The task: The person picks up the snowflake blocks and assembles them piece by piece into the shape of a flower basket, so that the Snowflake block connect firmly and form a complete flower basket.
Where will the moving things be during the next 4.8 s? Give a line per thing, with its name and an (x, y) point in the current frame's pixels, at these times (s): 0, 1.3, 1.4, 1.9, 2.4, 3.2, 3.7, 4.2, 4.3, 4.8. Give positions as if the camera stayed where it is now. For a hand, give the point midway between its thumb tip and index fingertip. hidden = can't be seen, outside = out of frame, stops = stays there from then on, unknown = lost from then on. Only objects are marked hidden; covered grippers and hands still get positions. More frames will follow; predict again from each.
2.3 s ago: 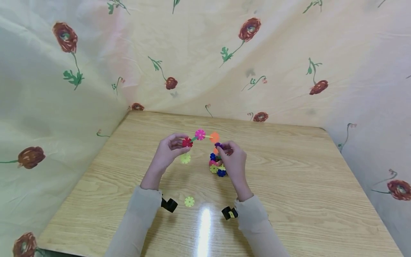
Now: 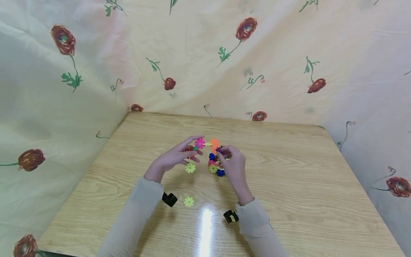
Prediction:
left hand: (207, 143) (215, 146) (216, 145) (219, 144) (223, 146) stops

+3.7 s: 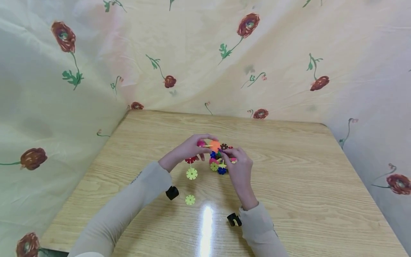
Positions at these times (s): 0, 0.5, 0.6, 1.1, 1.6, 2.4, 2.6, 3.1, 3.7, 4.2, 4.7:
multicolored snowflake block arch (basket handle): (202, 144) (202, 144) (202, 144) (202, 144) (202, 144) (200, 146) (200, 145) (199, 147) (199, 150) stops

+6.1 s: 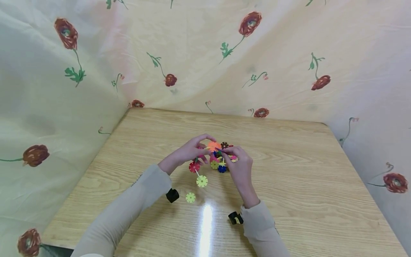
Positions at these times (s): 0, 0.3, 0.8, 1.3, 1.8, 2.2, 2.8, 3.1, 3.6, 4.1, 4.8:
multicolored snowflake block arch (basket handle): (201, 150) (201, 151) (200, 151) (201, 151) (202, 151) (200, 149) (192, 147) (188, 144) (186, 143) (185, 146) (189, 151)
purple snowflake block: (219, 150) (219, 151) (218, 151) (219, 152) (220, 152) (218, 151) (210, 147) (206, 145) (203, 144) (203, 147) (207, 150)
yellow-green snowflake block: (191, 198) (191, 198) (191, 198) (191, 198) (191, 198) (191, 198) (191, 198) (191, 198) (190, 198) (202, 188) (217, 157)
left hand: (221, 146) (220, 147) (220, 147) (221, 148) (222, 149) (220, 148) (211, 144) (207, 141) (204, 141) (204, 144) (209, 147)
right hand: (229, 152) (229, 152) (229, 153) (230, 153) (229, 153) (229, 155) (211, 183) (201, 193) (197, 198) (207, 189) (224, 161)

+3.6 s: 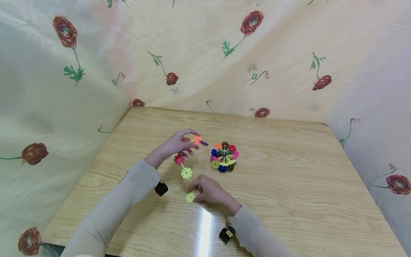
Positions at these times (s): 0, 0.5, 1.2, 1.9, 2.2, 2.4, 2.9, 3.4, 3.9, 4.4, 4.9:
multicolored snowflake block arch (basket handle): (186, 141) (185, 144) (189, 150) (190, 149) (192, 149) stops
purple snowflake block: (204, 143) (203, 146) (208, 149) (210, 152) (210, 153) (212, 155) (212, 156) stops
yellow-green snowflake block: (190, 197) (202, 187) (217, 156) (218, 158) (218, 159) (218, 161) (218, 162) stops
left hand: (205, 139) (204, 142) (209, 146) (212, 148) (214, 148) (215, 149) stops
right hand: (197, 197) (207, 188) (224, 160) (225, 162) (222, 163) (221, 165) (221, 167) stops

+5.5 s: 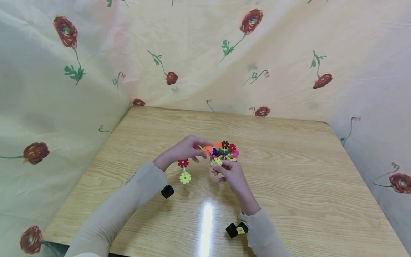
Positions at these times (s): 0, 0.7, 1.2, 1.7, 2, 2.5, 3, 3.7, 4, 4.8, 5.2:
yellow-green snowflake block: (217, 162) (216, 162) (216, 162) (216, 163) (216, 163) (216, 163) (218, 162) (219, 165) (220, 167) (223, 168) (224, 168)
right hand: (220, 167) (220, 168) (222, 165) (223, 166) (223, 167) (223, 168) (228, 159) (224, 157) (224, 158) (227, 161) (228, 160)

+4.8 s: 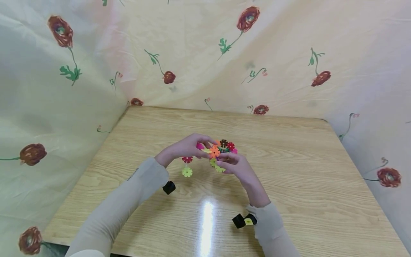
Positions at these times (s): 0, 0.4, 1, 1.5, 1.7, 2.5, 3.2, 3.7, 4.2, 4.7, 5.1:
multicolored snowflake block arch (basket handle): (200, 146) (201, 146) (205, 141) (210, 135) (213, 132) (222, 127) (225, 127) stops
yellow-green snowflake block: (220, 167) (221, 167) (224, 162) (227, 158) (229, 156) (236, 147) stops
left hand: (221, 151) (220, 149) (210, 135) (202, 134) (201, 137) (215, 138) (216, 138) (217, 137) (217, 139) stops
right hand: (225, 160) (226, 159) (230, 154) (235, 149) (236, 146) (243, 140) (245, 140) (247, 141) (247, 144) stops

